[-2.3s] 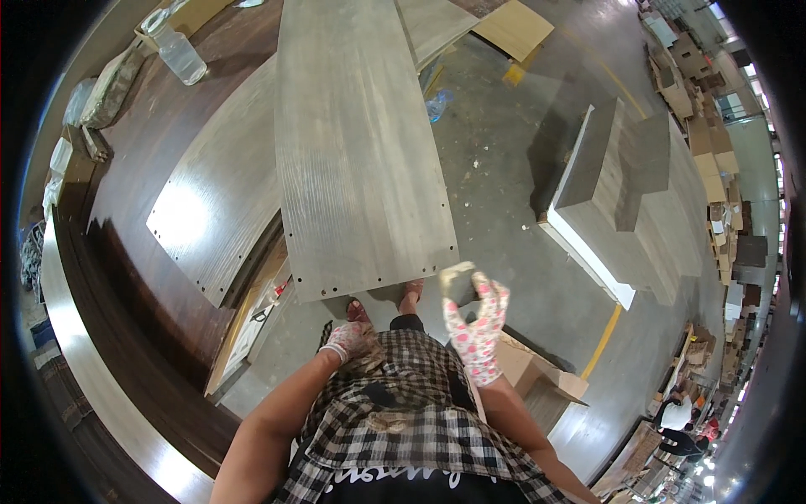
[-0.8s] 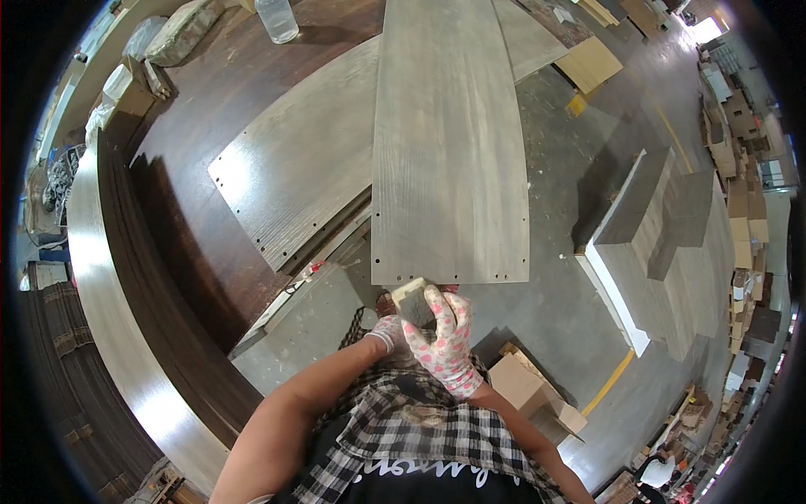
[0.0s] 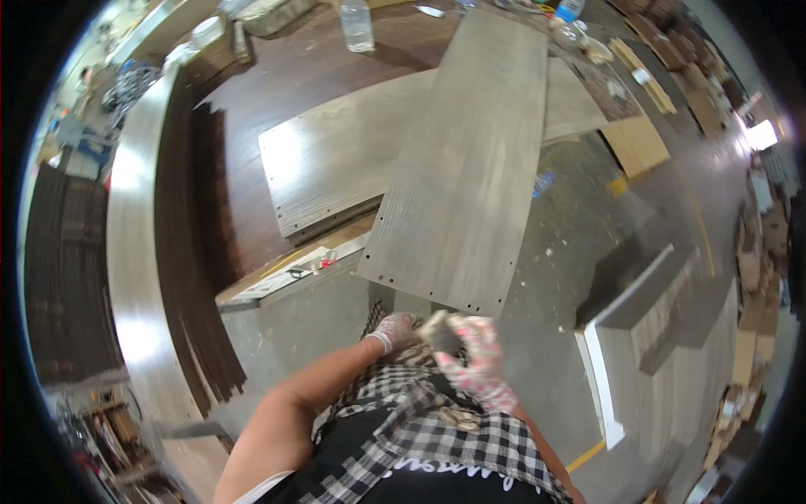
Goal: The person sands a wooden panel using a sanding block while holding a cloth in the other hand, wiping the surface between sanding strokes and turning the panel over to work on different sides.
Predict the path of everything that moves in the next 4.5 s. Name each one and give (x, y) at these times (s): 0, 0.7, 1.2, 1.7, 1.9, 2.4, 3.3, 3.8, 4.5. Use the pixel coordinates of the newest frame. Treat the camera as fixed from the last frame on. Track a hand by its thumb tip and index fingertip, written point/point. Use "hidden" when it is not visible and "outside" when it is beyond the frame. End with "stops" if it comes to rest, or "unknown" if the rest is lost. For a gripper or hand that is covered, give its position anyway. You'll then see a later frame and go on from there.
grey wood-grain panel: (469, 164) (469, 164) (469, 164) (473, 127) (466, 137) (448, 147) (456, 121) (445, 158) (529, 107)
sanding block: (438, 333) (547, 246) (542, 194) (496, 104) (491, 92) (492, 29) (548, 54) (609, 115) (611, 130)
stained beige cloth: (411, 353) (347, 336) (373, 253) (410, 318) (398, 335) (348, 365) (238, 312) (226, 147) (471, 108)
left hand: (425, 335)/(421, 324) (321, 327)/(311, 315) (375, 246)/(375, 242) (404, 309)/(395, 292) (378, 322)/(374, 311) (328, 357)/(320, 351) (204, 282)/(216, 281) (207, 130)/(205, 125) (474, 95)/(467, 84)
right hand: (440, 351)/(454, 318) (571, 255)/(551, 223) (560, 198)/(538, 177) (511, 109)/(494, 96) (505, 95)/(488, 84) (494, 30)/(497, 16) (553, 51)/(556, 51) (609, 116)/(621, 116) (618, 136)/(613, 124)

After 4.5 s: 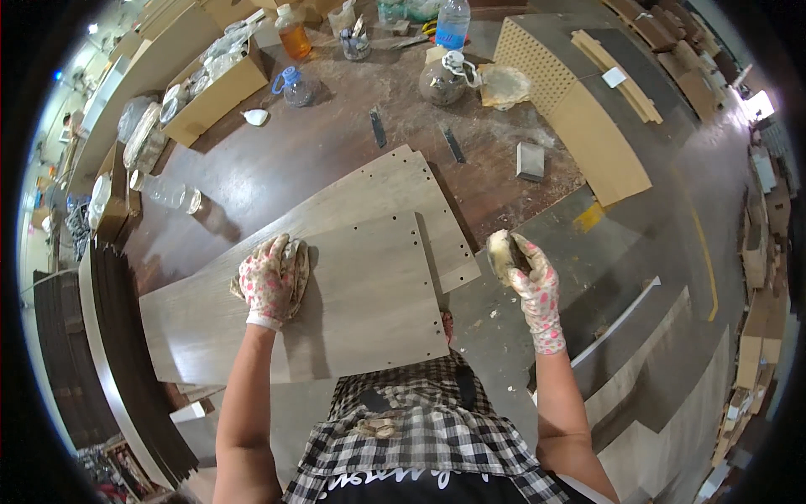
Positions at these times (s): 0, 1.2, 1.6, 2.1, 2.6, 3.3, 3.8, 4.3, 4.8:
grey wood-grain panel: (315, 302) (306, 338) (287, 364) (287, 357) (291, 355) (294, 357) (292, 357) (291, 356) (287, 351)
sanding block: (504, 256) (438, 359) (424, 382) (428, 315) (424, 358) (425, 358) (424, 416) stops
stained beige cloth: (287, 277) (309, 296) (280, 318) (282, 312) stops
left hand: (291, 256)/(285, 239) (317, 279)/(310, 267) (291, 312)/(287, 302) (292, 308)/(284, 293) stops
right hand: (511, 269)/(515, 239) (447, 375)/(445, 339) (434, 399)/(431, 367) (435, 331)/(436, 300) (437, 371)/(427, 347) (435, 373)/(431, 348) (435, 429)/(425, 407) (432, 434)/(424, 411) (437, 425)/(428, 404)

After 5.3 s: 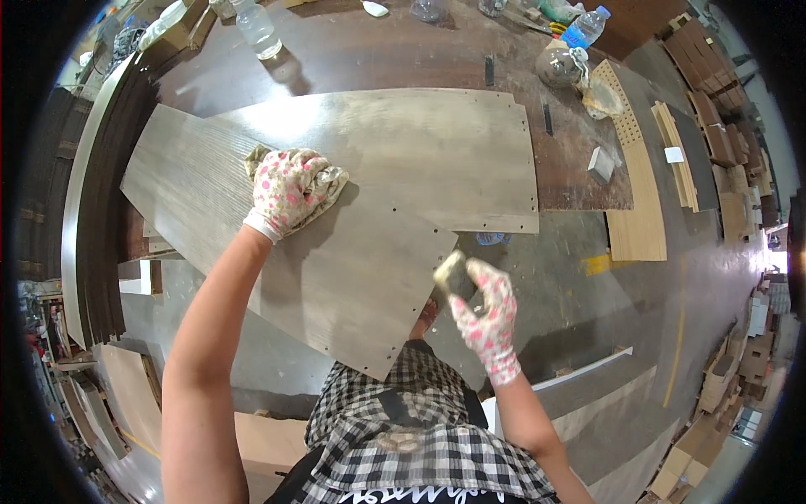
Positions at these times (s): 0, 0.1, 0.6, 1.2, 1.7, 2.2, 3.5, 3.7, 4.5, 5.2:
grey wood-grain panel: (290, 239) (289, 240) (287, 241) (330, 230) (372, 216) (358, 181) (332, 199) (327, 181) (387, 169) (387, 169)
sanding block: (455, 276) (448, 304) (447, 318) (518, 289) (606, 270) (653, 218) (558, 170) (559, 172) (572, 198) (538, 142)
stained beige cloth: (312, 184) (312, 185) (306, 186) (388, 186) (261, 164) (162, 185) (186, 207) (277, 155) (410, 126) (413, 122)
left hand: (325, 179)/(323, 167) (325, 181)/(325, 168) (322, 183)/(320, 169) (414, 194)/(403, 177) (248, 136)/(256, 124) (153, 154)/(161, 159) (182, 204)/(177, 188) (298, 169)/(290, 133) (422, 150)/(432, 118) (423, 147)/(432, 113)
right hand: (453, 298)/(471, 268) (449, 324)/(462, 292) (453, 336)/(458, 297) (531, 300)/(523, 272) (614, 277)/(608, 259) (673, 224)/(663, 204) (557, 175)/(568, 170) (557, 176)/(571, 173) (570, 205)/(584, 194) (536, 150)/(544, 131)

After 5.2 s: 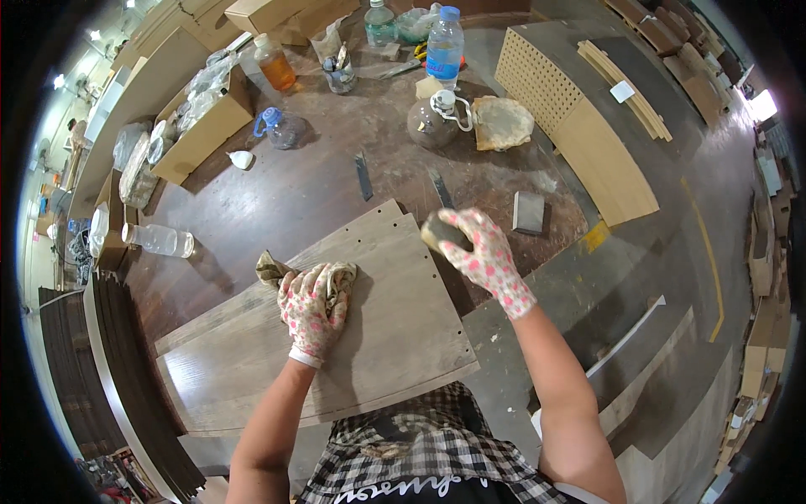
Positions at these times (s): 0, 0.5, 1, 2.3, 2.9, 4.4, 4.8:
sanding block: (445, 233) (472, 295) (442, 236) (472, 307) (490, 334) (510, 368) (499, 344)
stained beige cloth: (320, 285) (319, 284) (318, 282) (314, 283) (321, 275) (199, 325) (197, 327)
left hand: (340, 299)/(331, 267) (340, 299)/(330, 267) (339, 295)/(328, 264) (339, 294)/(330, 265) (341, 286)/(329, 259) (209, 330)/(199, 314) (206, 330)/(197, 315)
right hand: (445, 244)/(447, 216) (469, 302)/(468, 271) (440, 242)/(444, 216) (471, 310)/(464, 273) (487, 359)/(489, 321) (498, 373)/(520, 358) (497, 354)/(509, 331)

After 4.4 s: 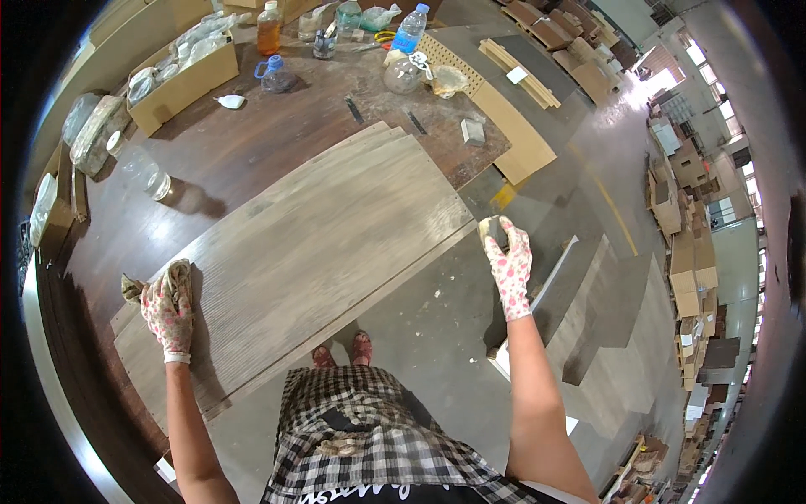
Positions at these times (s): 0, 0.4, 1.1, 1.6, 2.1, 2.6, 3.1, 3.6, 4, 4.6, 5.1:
sanding block: (494, 232) (478, 220) (457, 242) (382, 301) (268, 392) (245, 394) (182, 437) (158, 410) (154, 398) (123, 326) (145, 298)
stained beige cloth: (166, 287) (163, 291) (158, 292) (168, 282) (181, 310) (214, 466) (274, 449) (264, 446) (219, 470) (185, 401) (183, 408)
left hand: (178, 292)/(165, 272) (174, 291)/(163, 276) (172, 292)/(160, 278) (180, 288)/(168, 269) (178, 312)/(170, 294) (201, 460)/(203, 447) (263, 450)/(263, 447) (256, 443)/(258, 432) (211, 464)/(211, 450) (177, 396)/(175, 379) (179, 403)/(173, 387)
right hand: (486, 241)/(499, 220) (478, 229)/(482, 207) (451, 256)/(466, 230) (377, 319)/(388, 286) (285, 392)/(279, 368) (254, 410)/(240, 384) (202, 441)/(172, 431) (174, 420)/(151, 408) (168, 403)/(149, 395) (131, 330)/(114, 315) (150, 314)/(139, 288)

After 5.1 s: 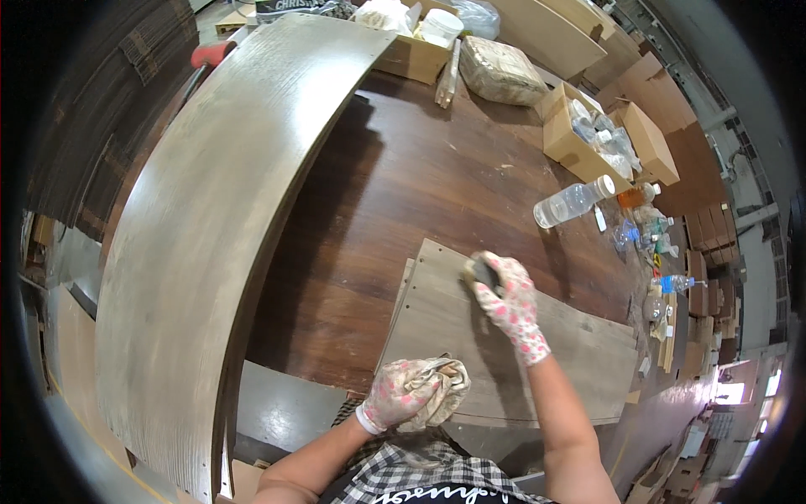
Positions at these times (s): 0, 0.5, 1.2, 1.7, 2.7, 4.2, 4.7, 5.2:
sanding block: (481, 273) (522, 293) (555, 312) (597, 333) (654, 343) hidden hidden hidden
stained beige cloth: (435, 391) (431, 392) (442, 378) (501, 358) (535, 351) (499, 320) (473, 353) (460, 279)
left hand: (436, 384)/(442, 367) (430, 380)/(438, 366) (442, 365)/(449, 353) (505, 345)/(509, 335) (538, 337)/(536, 327) (494, 330)/(490, 312) (478, 373)/(477, 350) (476, 303)/(477, 275)
right hand: (471, 288)/(479, 257) (511, 302)/(522, 278) (553, 321)/(565, 303) (596, 340)/(607, 327) (651, 345)/(660, 339) (605, 353)/(611, 340) (608, 347)/(613, 337) (600, 353)/(607, 339)

